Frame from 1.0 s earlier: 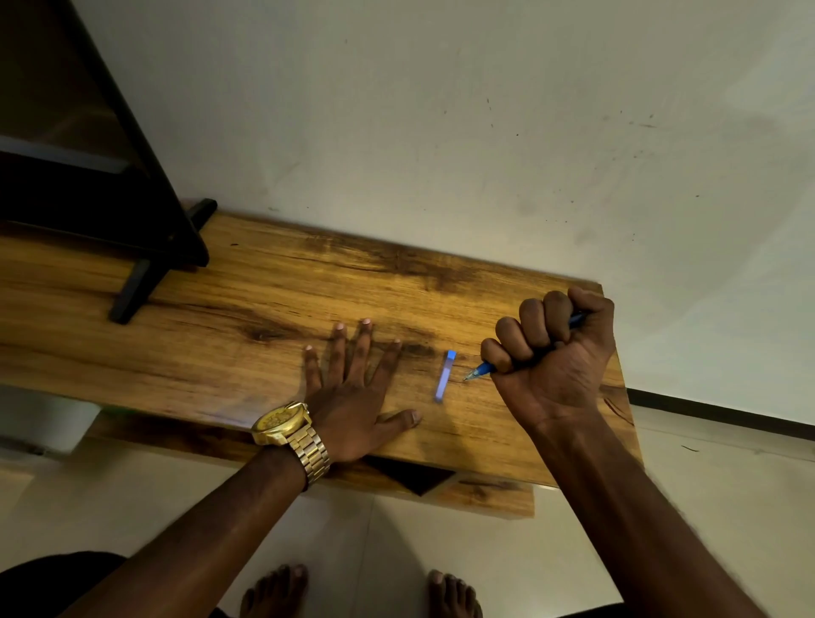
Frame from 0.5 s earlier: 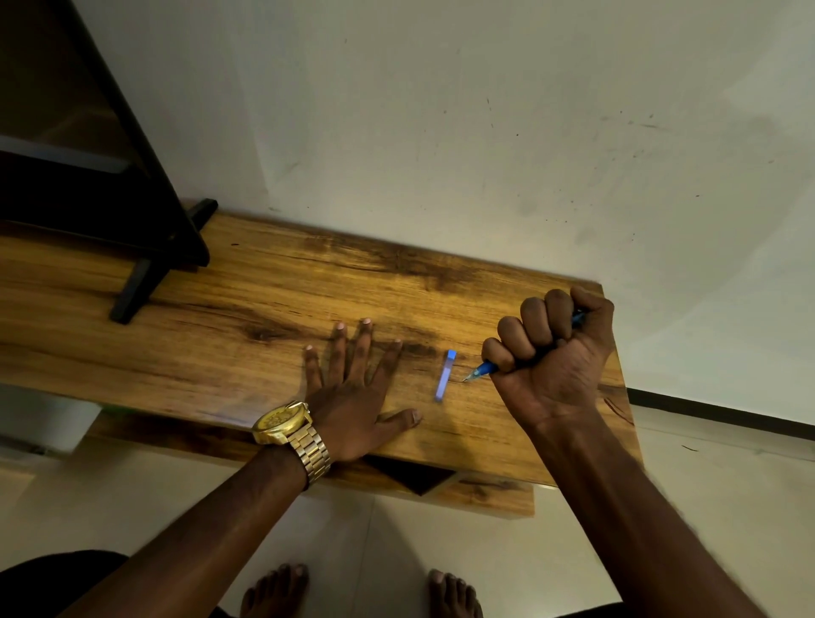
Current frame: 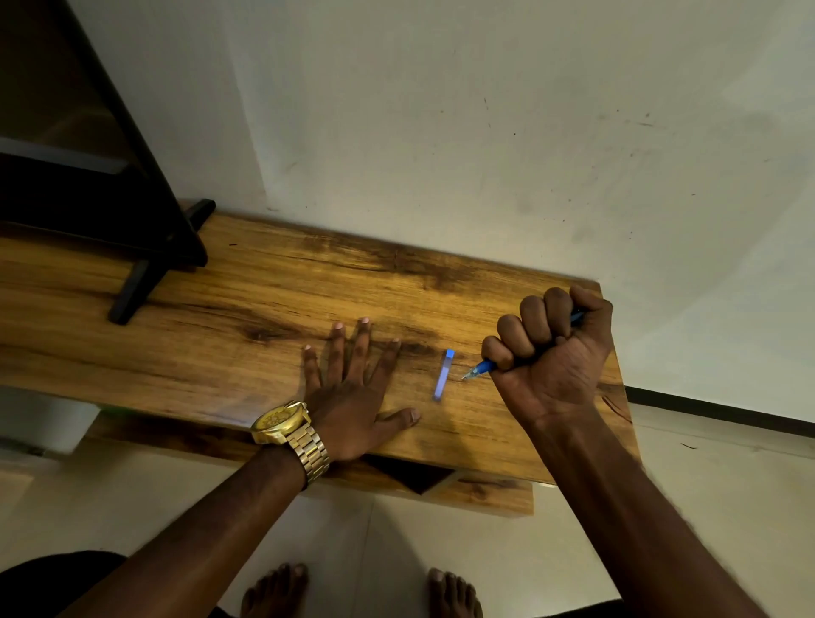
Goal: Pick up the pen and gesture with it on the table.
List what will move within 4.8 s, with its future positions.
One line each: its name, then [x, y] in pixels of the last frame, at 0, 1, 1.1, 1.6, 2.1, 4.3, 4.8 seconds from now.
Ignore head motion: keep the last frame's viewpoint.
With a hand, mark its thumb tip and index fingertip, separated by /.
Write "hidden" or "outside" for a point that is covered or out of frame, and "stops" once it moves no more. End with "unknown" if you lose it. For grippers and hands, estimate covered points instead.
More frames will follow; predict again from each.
left hand: [416, 413]/[395, 337] [416, 413]/[395, 336] [416, 414]/[395, 337] [416, 413]/[395, 337] [416, 413]/[395, 337] [422, 369]/[395, 367] [432, 379]/[400, 374]
right hand: [566, 286]/[563, 341] [573, 292]/[562, 338] [574, 293]/[563, 338] [580, 294]/[566, 337] [586, 296]/[573, 338] unknown

